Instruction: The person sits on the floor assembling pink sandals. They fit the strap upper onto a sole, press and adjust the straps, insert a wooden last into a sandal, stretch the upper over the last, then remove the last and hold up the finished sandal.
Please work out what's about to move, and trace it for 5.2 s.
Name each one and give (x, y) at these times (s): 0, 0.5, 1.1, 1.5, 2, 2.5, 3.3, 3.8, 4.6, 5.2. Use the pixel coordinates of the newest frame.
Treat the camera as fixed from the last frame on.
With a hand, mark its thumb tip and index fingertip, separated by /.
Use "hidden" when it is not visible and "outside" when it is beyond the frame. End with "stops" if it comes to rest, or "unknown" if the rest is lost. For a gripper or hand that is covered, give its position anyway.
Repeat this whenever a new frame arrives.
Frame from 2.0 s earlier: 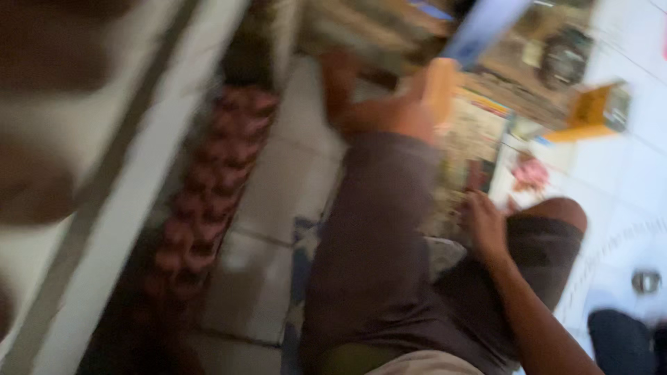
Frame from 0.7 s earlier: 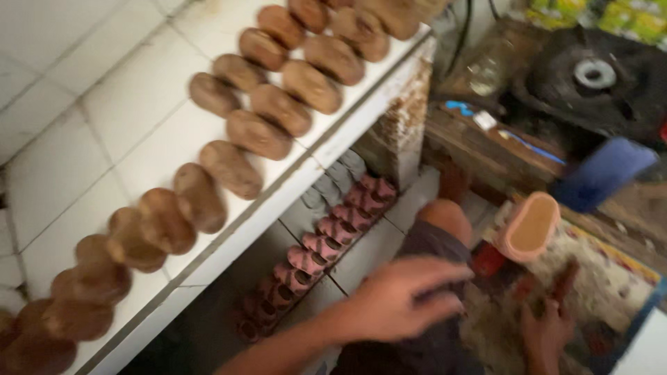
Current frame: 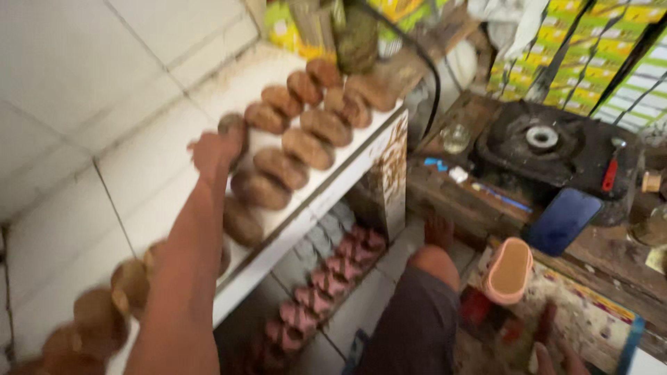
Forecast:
wooden shoe last: (233, 131) (204, 141) (466, 353) outside outside outside outside (504, 371) outside outside
wooden shoe last: (206, 166) (196, 174) (435, 326) (475, 350) stops
pink sandal insole: (510, 270) (510, 270) (510, 270) (510, 270) (510, 270) (497, 268) (429, 306) (504, 329) (513, 345) outside
left hand: (246, 110)/(216, 134) (199, 131)/(188, 149) (434, 370)/(436, 342) (482, 356)/(491, 345) (496, 284)/(500, 261) (508, 267)/(516, 224) (409, 320)/(404, 283) outside/(474, 324) outside/(500, 336) outside
right hand: (526, 311)/(548, 300) (532, 310)/(549, 305) (485, 347)/(473, 319) (544, 373)/(522, 356) (499, 366)/(510, 362) outside outside/(512, 366) outside outside outside

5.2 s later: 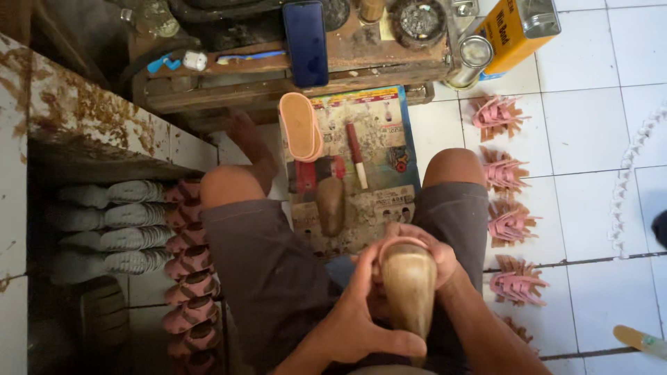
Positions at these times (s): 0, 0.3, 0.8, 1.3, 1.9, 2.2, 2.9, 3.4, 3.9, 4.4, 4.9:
wooden shoe last: (410, 292) (413, 290) (398, 234) (387, 233) (390, 252) (384, 239) (401, 262) (280, 156) (294, 149) (348, 178) (395, 168)
pink sandal insole: (404, 248) (408, 248) (383, 194) (401, 213) (405, 238) (395, 231) (422, 247) (303, 158) (312, 150) hidden hidden
stack of pink sandal uppers: (516, 331) (516, 331) (516, 331) (516, 331) (544, 335) (529, 340) (541, 298) (505, 153) (378, 124) (376, 124) (372, 124)
left hand: (416, 348)/(391, 242) (426, 341)/(401, 237) (423, 287)/(372, 193) (393, 262)/(358, 189) (404, 264)/(384, 198) (405, 269)/(381, 202) (399, 280)/(390, 208) (281, 173)/(254, 135) (291, 160)/(270, 122) (365, 215)/(341, 146) (397, 195)/(411, 148)
right hand: (436, 254)/(391, 247) (443, 242)/(387, 254) (404, 263)/(435, 237) (421, 293)/(441, 228) (489, 306)/(548, 328) (478, 320)/(534, 334) (516, 318)/(552, 323) (514, 202)/(527, 167) (399, 110)/(384, 110) (386, 140)/(391, 130) (391, 125)/(394, 118)

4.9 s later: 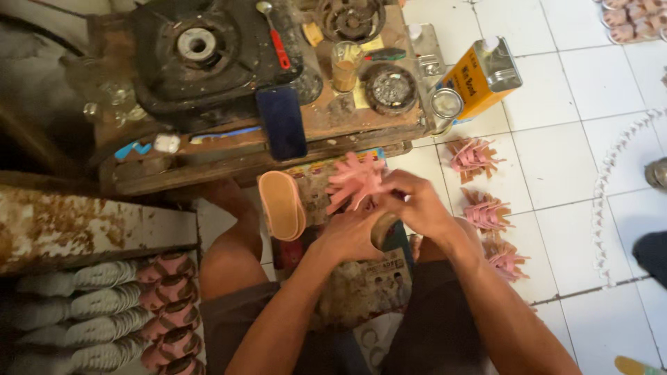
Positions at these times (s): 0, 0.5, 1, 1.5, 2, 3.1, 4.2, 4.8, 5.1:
wooden shoe last: (384, 229) (356, 208) (325, 239) (293, 270) (292, 270) (339, 280) (378, 241) (390, 242) (377, 225)
pink sandal insole: hidden hidden hidden (309, 263) (309, 263) (328, 251) hidden hidden hidden
pink strap upper: hidden (421, 200) (353, 288) (374, 285) (364, 249) (364, 294) stops
pink strap upper: hidden hidden hidden hidden hidden hidden (416, 172) (387, 182) (444, 170)
left hand: (388, 258)/(398, 208) (376, 232)/(351, 179) (350, 284)/(325, 248) (301, 286)/(265, 250) (294, 287)/(260, 250) (361, 310)/(325, 250) (380, 275)/(383, 216) (390, 278)/(398, 217) (385, 257)/(379, 208)
right hand: (376, 193)/(379, 185) (432, 252)/(436, 242) (374, 331)/(379, 320) (400, 302)/(402, 298) (372, 284)/(371, 272) (365, 197)/(369, 189) (439, 141)/(427, 140) (369, 187)/(367, 182) (509, 143)/(502, 138)

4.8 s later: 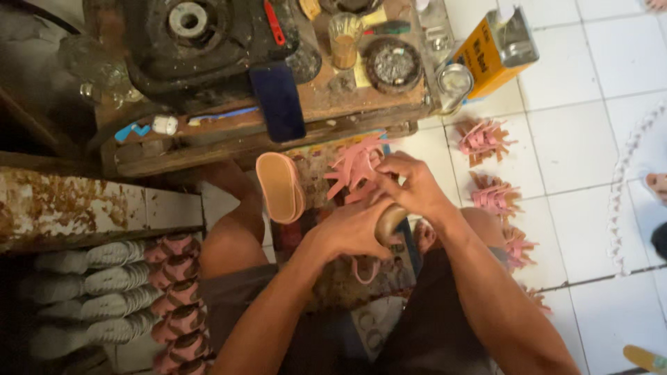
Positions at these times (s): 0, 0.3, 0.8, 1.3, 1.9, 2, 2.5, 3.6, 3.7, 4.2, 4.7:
wooden shoe last: (391, 225) (378, 208) (361, 176) (329, 218) (367, 215) (369, 204) (362, 191) (387, 221) (388, 220) (370, 179) (371, 181)
stack of pink sandal uppers: (354, 170) (356, 162) (365, 160) (365, 160) (354, 153) (356, 155) (362, 157) stops
pink strap upper: (371, 158) (437, 147) (428, 216) (354, 252) (364, 256) stops
pink strap upper: hidden hidden hidden hidden hidden hidden (397, 137) (398, 135) (395, 133) (429, 131) (589, 145)
left hand: (390, 261)/(400, 199) (386, 239)/(381, 191) (366, 201)/(352, 146) (338, 238)/(312, 190) (381, 248)/(370, 187) (381, 237)/(368, 174) (379, 219)/(365, 162) (386, 256)/(394, 197) (390, 250)/(396, 193) (387, 205)/(370, 151) (383, 212)/(376, 153)
right hand: (368, 168)/(367, 163) (516, 121)/(509, 116) (461, 231)/(459, 223) (380, 229)/(381, 224) (358, 174)/(352, 158) (357, 162)/(358, 149) (405, 134)/(397, 144) (415, 129)/(404, 139) (412, 129)/(402, 138) (455, 122)/(446, 126) (632, 155)/(624, 164)

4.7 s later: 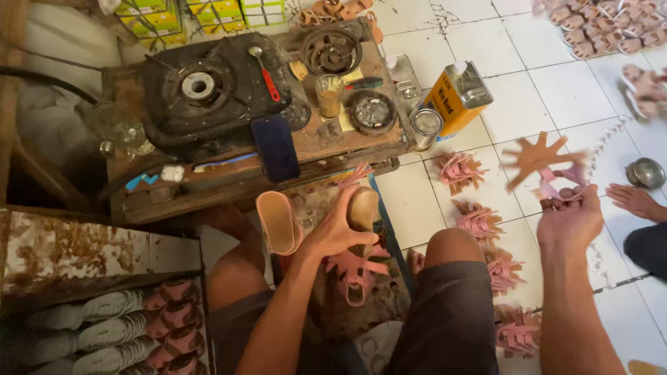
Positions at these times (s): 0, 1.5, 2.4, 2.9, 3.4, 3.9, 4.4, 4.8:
wooden shoe last: (363, 211) (367, 299) (363, 312) (360, 327) outside outside outside outside
pink sandal insole: hidden hidden hidden hidden (353, 329) outside outside outside
pink strap upper: (547, 167) (379, 300) (342, 290) (340, 289) (373, 359) outside outside outside
left hand: (377, 239)/(364, 186) (387, 346)/(333, 255) (353, 331)/(346, 295) (368, 336)/(361, 291) outside/(391, 367) outside outside outside
right hand: (583, 172)/(578, 180) (392, 331)/(407, 292) (375, 355)/(380, 351) (368, 373)/(383, 331) (397, 363)/(394, 343) outside outside outside

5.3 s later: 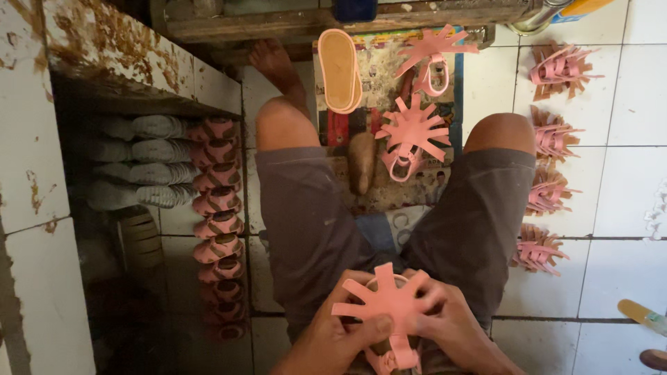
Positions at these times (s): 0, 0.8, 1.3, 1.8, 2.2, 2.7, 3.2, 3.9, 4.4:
wooden shoe last: (389, 318) (392, 327) (391, 328) (389, 338) (368, 343) (355, 348) (344, 358) (389, 335) (420, 340)
pink sandal insole: (396, 280) (379, 285) (378, 288) (392, 294) (357, 298) (340, 304) (333, 322) (394, 293) (427, 293)
pink strap upper: (388, 305) (391, 308) (390, 311) (383, 320) (353, 330) (342, 336) (335, 353) (388, 322) (423, 325)
left hand: (386, 322)/(378, 289) (384, 321)/(381, 293) (383, 327)/(380, 295) (376, 336)/(370, 303) (345, 342)/(337, 302) (330, 353)/(325, 310) (340, 349)/(341, 312) (381, 330)/(380, 297) (403, 337)/(392, 313)
right hand: (409, 322)/(394, 293) (404, 327)/(394, 296) (404, 330)/(391, 294) (400, 339)/(386, 286) (393, 334)/(387, 328) (392, 326)/(388, 334) (379, 342)/(370, 338) (410, 350)/(390, 272) (442, 337)/(415, 304)

